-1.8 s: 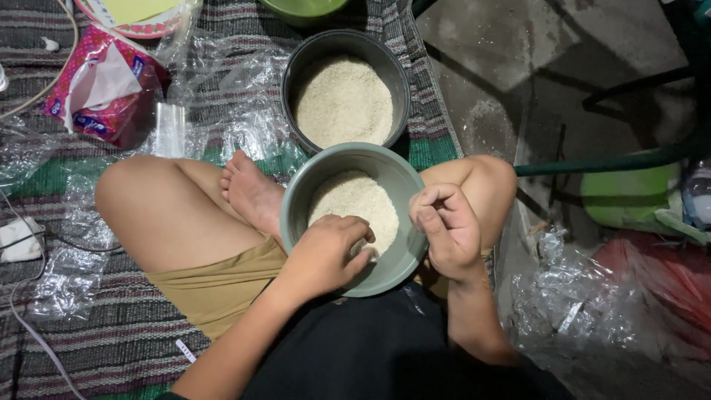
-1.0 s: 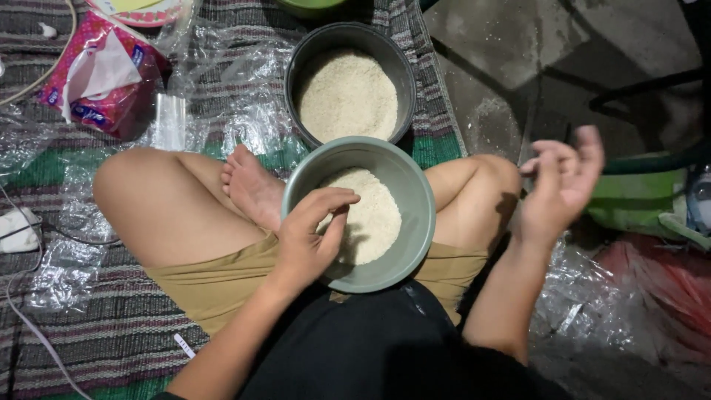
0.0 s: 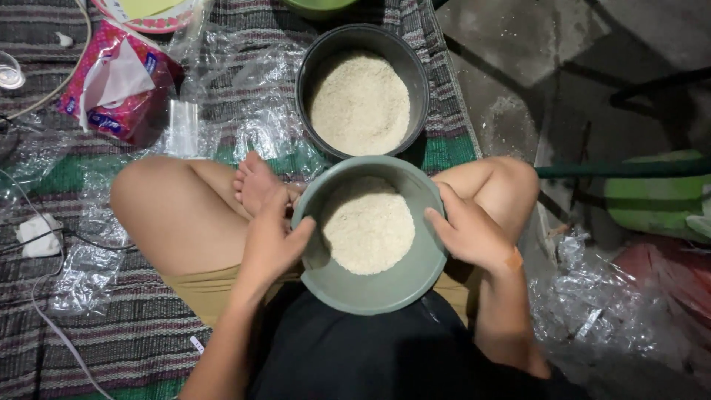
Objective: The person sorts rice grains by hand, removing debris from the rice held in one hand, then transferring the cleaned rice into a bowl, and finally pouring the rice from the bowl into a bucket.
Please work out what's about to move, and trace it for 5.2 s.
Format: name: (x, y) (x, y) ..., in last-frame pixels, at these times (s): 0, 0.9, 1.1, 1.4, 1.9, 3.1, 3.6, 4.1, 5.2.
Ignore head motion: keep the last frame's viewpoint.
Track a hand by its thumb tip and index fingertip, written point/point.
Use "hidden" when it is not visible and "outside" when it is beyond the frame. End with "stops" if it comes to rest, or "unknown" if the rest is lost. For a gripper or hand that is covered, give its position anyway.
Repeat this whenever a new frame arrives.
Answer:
handful of white rice: hidden hidden hidden hidden hidden hidden (376, 67) (360, 228) (373, 232)
left hand: (312, 221)/(301, 210) (303, 215)/(292, 217) (306, 212)/(290, 218) (288, 190)/(288, 206) (345, 235)/(331, 242) (349, 238)/(339, 242) (331, 199)/(360, 203) (347, 201)/(369, 198) (358, 207)/(373, 205)
right hand: (434, 205)/(428, 196) (419, 210)/(411, 192) (403, 208)/(401, 190) (415, 112)/(410, 96) (345, 141)/(349, 90) (347, 86)/(363, 103) (344, 72)/(366, 90) (345, 198)/(346, 214) (419, 194)/(394, 194)

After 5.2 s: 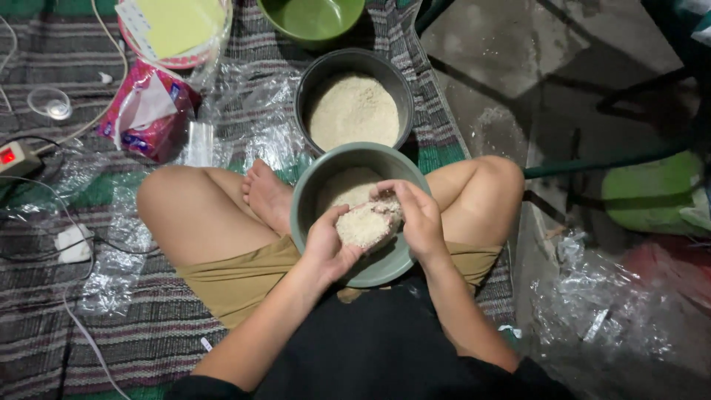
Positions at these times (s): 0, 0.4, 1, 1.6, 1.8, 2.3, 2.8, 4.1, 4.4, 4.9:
left hand: (348, 202)/(363, 202) (342, 208)/(370, 204) (342, 201)/(374, 196) (335, 195)/(367, 188) (332, 194)/(365, 186) (330, 194)/(364, 186) (332, 196)/(366, 186) stops
right hand: (398, 183)/(377, 184) (400, 193)/(381, 190) (396, 193)/(381, 187) (387, 201)/(381, 195) (367, 225)/(379, 187) (385, 214)/(376, 209) (379, 218)/(372, 210) (383, 212)/(381, 212) (384, 211)/(385, 211) (378, 216)/(379, 215)

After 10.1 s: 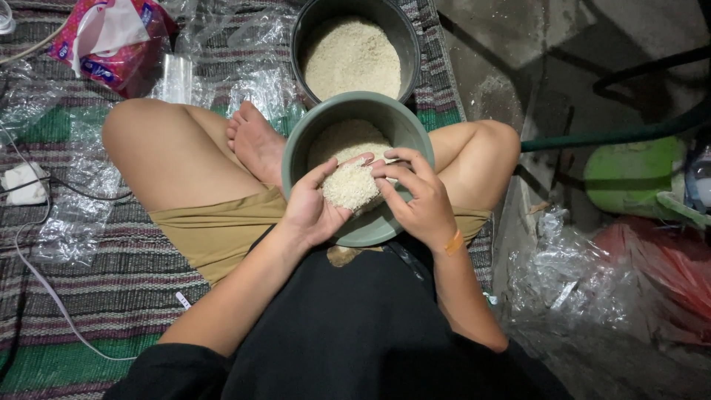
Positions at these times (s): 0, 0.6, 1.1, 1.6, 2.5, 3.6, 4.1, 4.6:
right hand: (376, 179)/(371, 174) (376, 184)/(380, 179) (377, 183)/(373, 177) (386, 180)/(379, 181) (374, 184)/(382, 183) (382, 178)/(381, 179) (375, 185)/(386, 186) (369, 184)/(385, 184)

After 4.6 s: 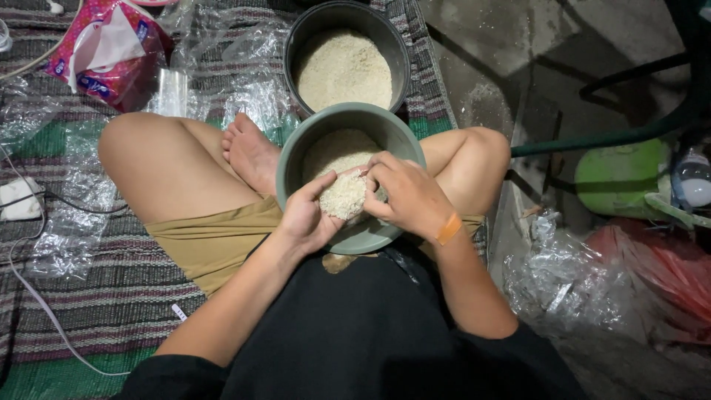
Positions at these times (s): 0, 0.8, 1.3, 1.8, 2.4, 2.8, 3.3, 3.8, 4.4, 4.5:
right hand: (365, 190)/(380, 191) (388, 170)/(392, 173) (369, 185)/(370, 180) (374, 177)/(378, 178) (393, 182)/(390, 181) (399, 186)/(394, 191) (531, 138)/(586, 125) (375, 187)/(375, 181) (362, 198)/(364, 197) (360, 197)/(364, 196)

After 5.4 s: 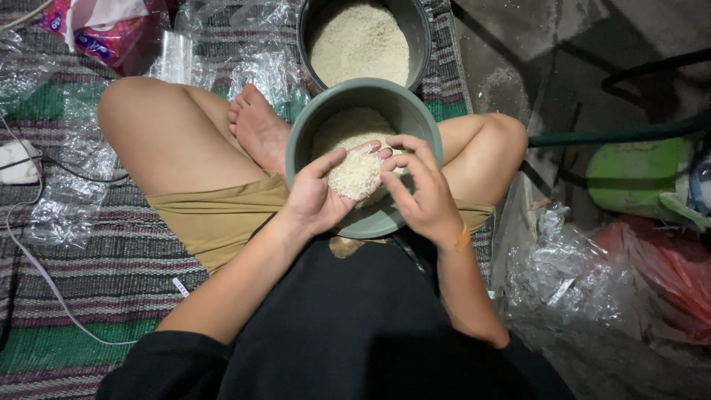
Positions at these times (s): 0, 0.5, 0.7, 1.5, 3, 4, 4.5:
right hand: (383, 170)/(384, 170) (394, 160)/(393, 163) (399, 156)/(399, 155) (400, 157)/(401, 152) (444, 144)/(434, 136) (385, 159)/(395, 144) (353, 179)/(381, 134)

